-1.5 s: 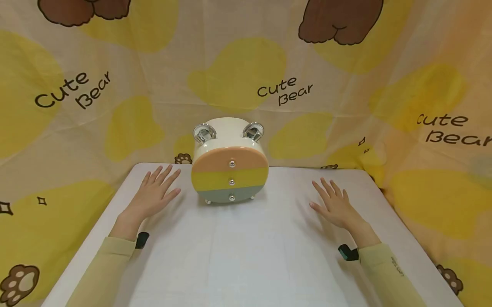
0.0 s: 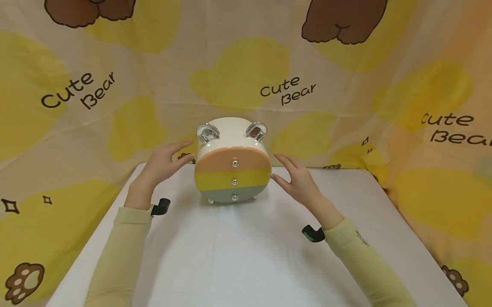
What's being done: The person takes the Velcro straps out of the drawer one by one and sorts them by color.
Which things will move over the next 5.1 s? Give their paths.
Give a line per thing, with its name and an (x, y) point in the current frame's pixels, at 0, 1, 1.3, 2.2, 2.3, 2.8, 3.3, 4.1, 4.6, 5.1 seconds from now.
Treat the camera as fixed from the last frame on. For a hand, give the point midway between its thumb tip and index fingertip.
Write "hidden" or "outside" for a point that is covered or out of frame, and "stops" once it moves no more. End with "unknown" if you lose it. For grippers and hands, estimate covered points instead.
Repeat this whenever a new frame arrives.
orange drawer with silver knob: (234, 161) (234, 161) (234, 161) (233, 160) (233, 161) (233, 163) (233, 167) (234, 174) (234, 179) (235, 184)
left hand: (190, 150) (201, 149) stops
right hand: (270, 166) (239, 165) (236, 166) (231, 166) (231, 166) (232, 168) (232, 173) (233, 183) (233, 189) (233, 196)

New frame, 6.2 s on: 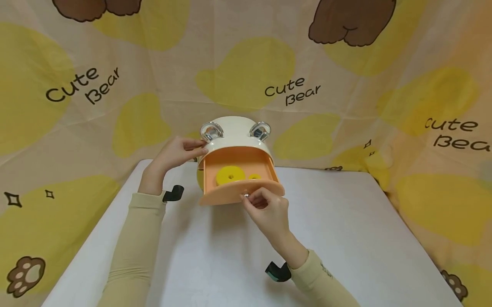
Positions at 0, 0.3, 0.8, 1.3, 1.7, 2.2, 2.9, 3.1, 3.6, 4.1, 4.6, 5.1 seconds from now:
small yellow Velcro roll: (254, 177) (254, 177) (254, 177) (254, 177) (254, 177) (254, 177) (254, 177) (254, 177) (251, 179) (251, 178) (256, 176) (269, 172)
right hand: (243, 201) (249, 196) (261, 179) (265, 166) (257, 167) (251, 175) (250, 177) (249, 178) (247, 179) (248, 179) (253, 175) (265, 171)

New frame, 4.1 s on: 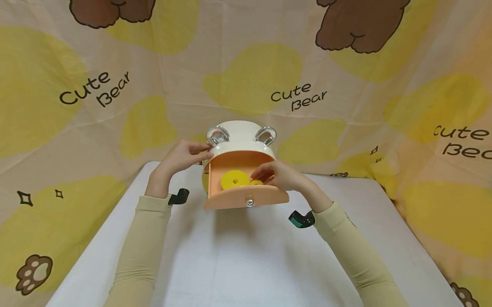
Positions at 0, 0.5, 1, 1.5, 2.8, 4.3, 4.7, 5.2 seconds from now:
small yellow Velcro roll: (257, 182) (261, 180) (274, 176) (293, 174) (305, 193) (305, 198) stops
right hand: (253, 183) (258, 179) (270, 176) (288, 174) (301, 192) (302, 197) stops

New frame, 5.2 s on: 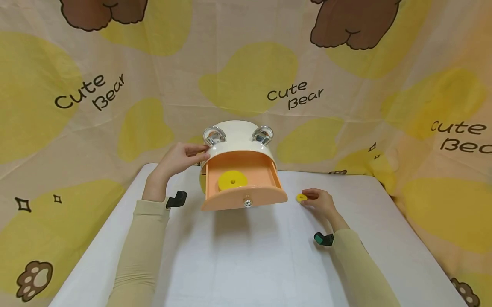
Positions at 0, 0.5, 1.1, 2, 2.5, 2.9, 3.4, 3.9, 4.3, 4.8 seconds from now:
right hand: (300, 197) (304, 194) (303, 183) (285, 169) (264, 168) (250, 172) (240, 177) (234, 178) stops

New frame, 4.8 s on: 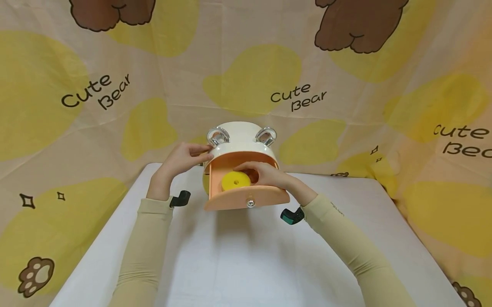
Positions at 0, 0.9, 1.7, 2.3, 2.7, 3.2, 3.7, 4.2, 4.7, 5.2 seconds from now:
large yellow Velcro roll: (236, 182) (246, 174) (273, 170) (294, 168) (302, 171) (311, 177) (318, 184) (323, 191) (324, 198) (323, 199)
right hand: (235, 181) (246, 174) (272, 171) (292, 169) (301, 171) (309, 178) (316, 185) (322, 192) (323, 199) unknown

